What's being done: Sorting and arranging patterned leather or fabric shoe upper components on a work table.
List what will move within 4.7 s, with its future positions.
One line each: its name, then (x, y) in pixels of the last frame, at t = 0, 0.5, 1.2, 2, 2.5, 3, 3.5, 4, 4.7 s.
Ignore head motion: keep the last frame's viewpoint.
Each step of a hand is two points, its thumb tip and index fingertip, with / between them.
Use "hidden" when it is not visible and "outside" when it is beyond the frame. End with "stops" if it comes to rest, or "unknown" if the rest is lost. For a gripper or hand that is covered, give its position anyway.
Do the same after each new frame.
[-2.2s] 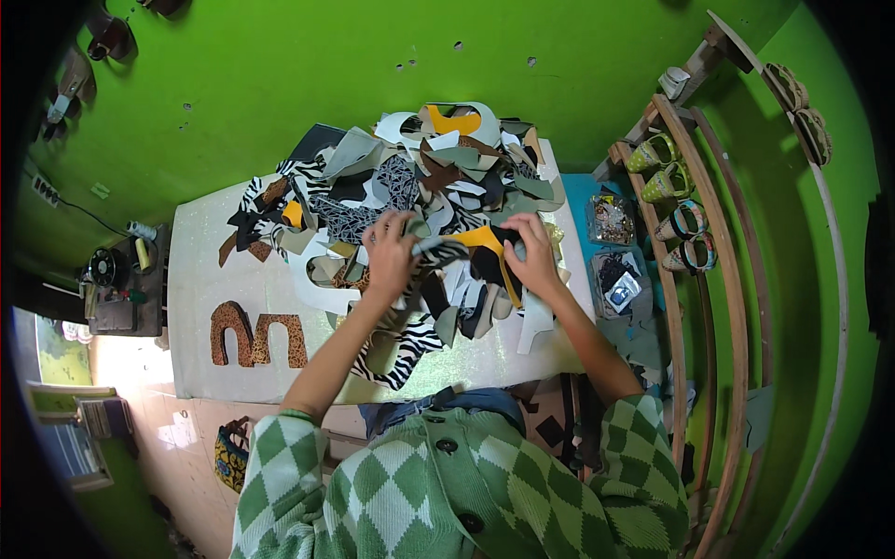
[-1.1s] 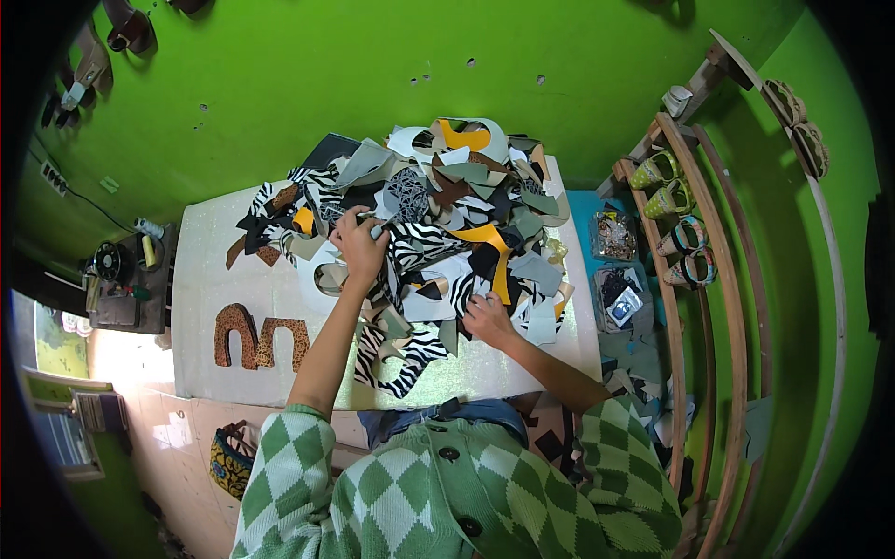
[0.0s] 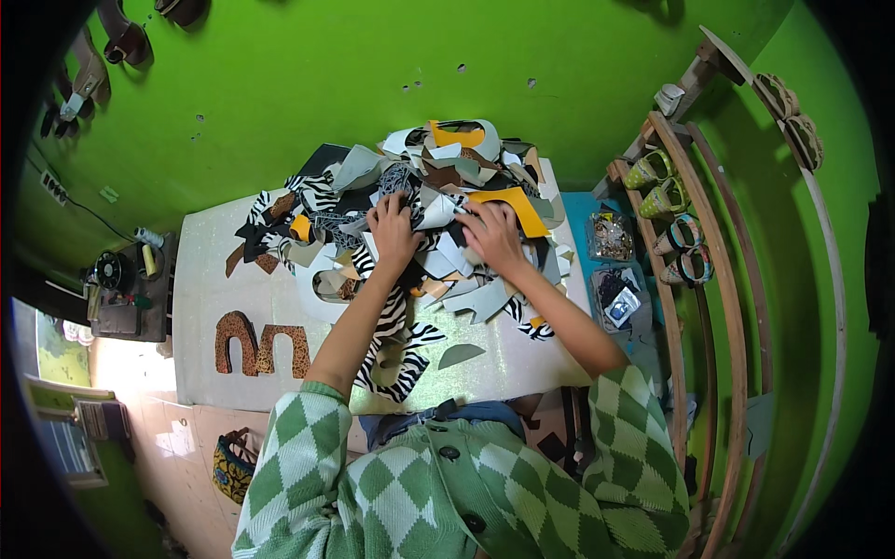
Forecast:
heap of mixed leather cutouts: (447, 221) (441, 215) (439, 179) (424, 135) (418, 94) (458, 134) (458, 221) (453, 226) (433, 229)
left hand: (418, 236)/(409, 214) (414, 218)/(405, 198) (400, 171)/(389, 153) (374, 132)/(353, 126) (359, 114)/(349, 111) (398, 111)/(394, 88) (417, 280)/(446, 254) (382, 344)/(390, 313) (302, 329)/(298, 322)
right hand: (469, 234)/(464, 219) (464, 274)/(448, 258) (470, 171)/(464, 171) (462, 105)/(450, 105) (490, 48)/(461, 34) (522, 136)/(514, 122) (515, 322)/(497, 308) (460, 315)/(457, 293) (438, 337)/(439, 322)

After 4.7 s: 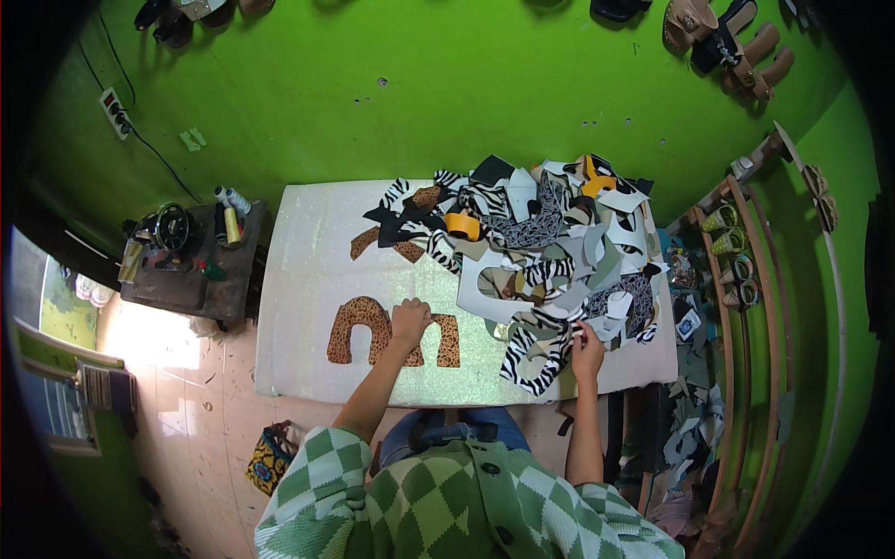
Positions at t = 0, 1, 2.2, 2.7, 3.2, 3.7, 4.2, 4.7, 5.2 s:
bunch of leopard-print and black pieces: (392, 235) (394, 246) (419, 273) (412, 221) (599, 163) (589, 177) stops
left hand: (430, 324)/(427, 316) (395, 260)/(390, 232) (409, 267)/(414, 249) (416, 210)/(415, 206) (595, 149)/(606, 121) (419, 231)/(417, 214) (499, 178)/(501, 173) (419, 253)/(411, 237) (347, 328)/(329, 316)
right hand: (578, 336)/(580, 324) (436, 228)/(436, 210) (514, 205)/(517, 205) (505, 235)/(510, 228) (632, 177)/(638, 172) (568, 256)/(570, 246) (510, 192)/(525, 153) (617, 250)/(639, 228) (442, 330)/(446, 316)

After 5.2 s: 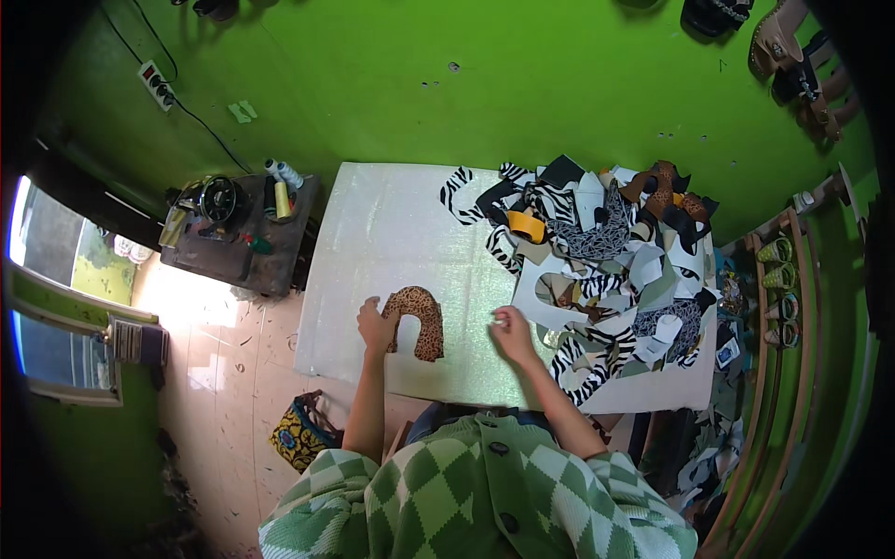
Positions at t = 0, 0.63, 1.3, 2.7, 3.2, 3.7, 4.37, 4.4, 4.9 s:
stack of leopard-print U-shaped uppers: (414, 306) (410, 305) (414, 301) (363, 177) (360, 169) (358, 176) stops
zebra-print U-shaped upper: (454, 193) (454, 193) (454, 193) (454, 193) (454, 183) (438, 274) (433, 334) (433, 334) (457, 344)
left hand: (394, 313)/(376, 299) (398, 324)/(380, 315) (409, 322)/(391, 314) (356, 179)/(349, 185) (345, 199)/(332, 188) (399, 303)/(393, 284) (436, 337)/(433, 319) (434, 338)/(429, 320) (428, 329)/(407, 320)
right hand: (492, 327)/(496, 313) (426, 323)/(439, 316) (429, 306)/(440, 307) (383, 182)/(393, 190) (452, 212)/(464, 201) (420, 292)/(431, 298) (536, 349)/(547, 327) (537, 353)/(547, 329) (574, 350)/(591, 333)

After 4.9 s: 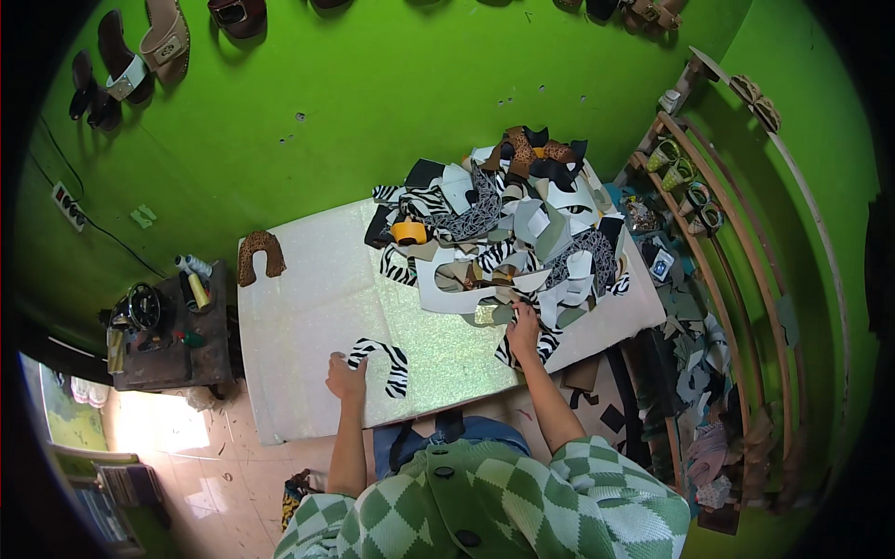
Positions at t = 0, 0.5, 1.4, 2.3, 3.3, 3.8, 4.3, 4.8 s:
zebra-print U-shaped upper: (383, 355) (413, 348) (342, 321) (342, 321) (350, 305) (351, 302) (356, 308) (301, 314)
zebra-print U-shaped upper: (526, 310) (482, 317) (397, 328) (400, 337) (398, 335) (399, 334) (396, 334) (330, 330)
zebra-print cutout piece: (531, 349) (485, 349) stops
left hand: (365, 362)/(344, 360) (390, 368)/(375, 376) (384, 345)/(382, 345) (383, 350)/(374, 348) (395, 372)/(391, 353) (400, 374)/(391, 352) (393, 373)/(385, 351) (328, 367)/(320, 347)
right hand: (507, 327)/(514, 304) (519, 296)/(518, 272) (415, 329)/(418, 329) (422, 338)/(431, 334) (422, 357)/(400, 347) (439, 350)/(419, 339) (434, 368)/(423, 346) (361, 364)/(351, 338)

